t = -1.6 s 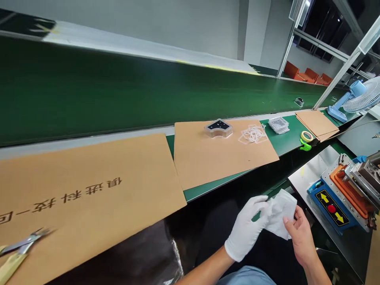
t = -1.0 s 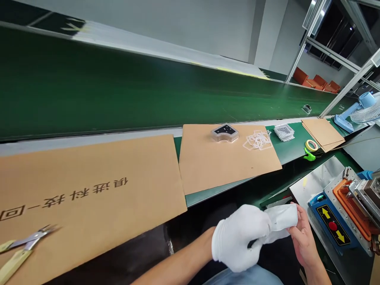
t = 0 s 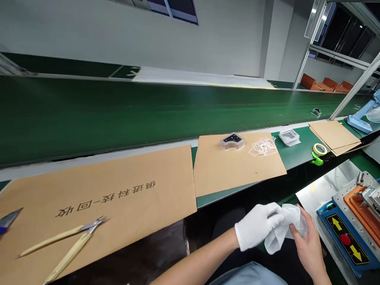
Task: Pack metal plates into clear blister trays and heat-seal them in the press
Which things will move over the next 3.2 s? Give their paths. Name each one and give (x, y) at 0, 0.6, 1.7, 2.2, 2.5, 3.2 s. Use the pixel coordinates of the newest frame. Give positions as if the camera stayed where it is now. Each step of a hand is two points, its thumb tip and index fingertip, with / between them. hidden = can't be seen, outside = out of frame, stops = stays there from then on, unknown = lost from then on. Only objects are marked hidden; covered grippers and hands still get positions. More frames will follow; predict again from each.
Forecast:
white protective bag: (285, 226) (288, 226) (271, 231) (269, 232) (268, 236) (288, 229)
left hand: (281, 216)/(283, 221) (278, 218)/(274, 196) (264, 231)/(268, 219) (262, 236)/(257, 212) (259, 237)/(251, 214) (229, 185)/(228, 181)
right hand: (292, 224)/(297, 207) (292, 224)/(297, 208) (291, 230)/(289, 220) (301, 214)/(297, 219) (301, 212)/(297, 214) (321, 211)/(313, 212)

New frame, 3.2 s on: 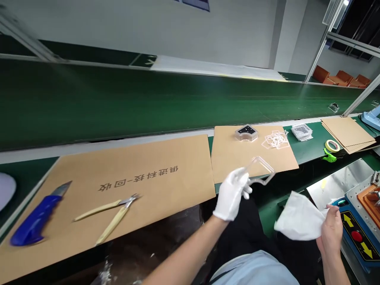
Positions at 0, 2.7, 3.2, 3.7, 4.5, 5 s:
white protective bag: (300, 219) outside hidden hidden hidden hidden
empty clear plastic tray: (259, 172) hidden (248, 158) stops
right hand: (334, 204)/(325, 206) outside unknown

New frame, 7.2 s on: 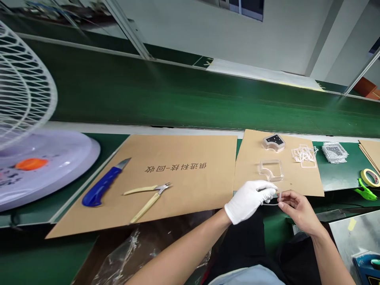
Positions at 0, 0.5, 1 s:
thin white outline strip: (274, 198) (284, 202) (295, 209)
left hand: (276, 191)/(278, 195) (281, 201)/(279, 199) (297, 213)/(294, 196)
right hand: (279, 202)/(278, 199) (294, 202)/(289, 202) (295, 212)/(290, 190)

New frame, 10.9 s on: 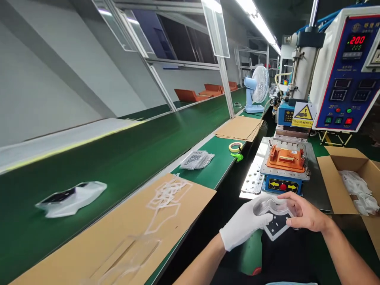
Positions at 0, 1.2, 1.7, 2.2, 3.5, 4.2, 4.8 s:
clear tray with black plate: (275, 219) (281, 174) (278, 170) (280, 178) (263, 188) (287, 153) (284, 154)
left hand: (274, 217)/(275, 198) (277, 170)/(278, 168) (271, 168)/(275, 168) unknown
right hand: (287, 219)/(285, 196) (283, 189)/(292, 167) (284, 184)/(294, 165) (275, 187)/(286, 170) (273, 188)/(275, 173) (290, 162)/(289, 154) (288, 162)/(284, 154)

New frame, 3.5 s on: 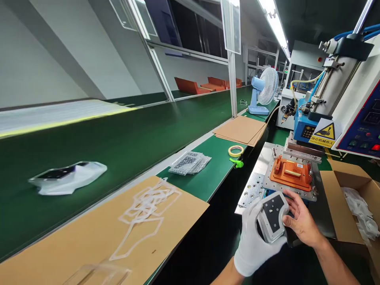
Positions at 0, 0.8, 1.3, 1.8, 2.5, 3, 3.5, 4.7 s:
clear tray with black plate: (273, 216) (297, 170) (291, 169) (293, 170) (293, 170) hidden hidden hidden
perforated metal plate: (252, 191) (252, 191) (254, 192) (252, 193) (255, 176) (292, 172) (297, 172) (298, 173)
right hand: (286, 219)/(284, 194) (300, 180)/(298, 170) (295, 177)/(291, 168) (319, 197)/(320, 191) (303, 182)/(309, 174) (301, 183)/(306, 176) (299, 184)/(305, 175) (298, 184)/(300, 169)

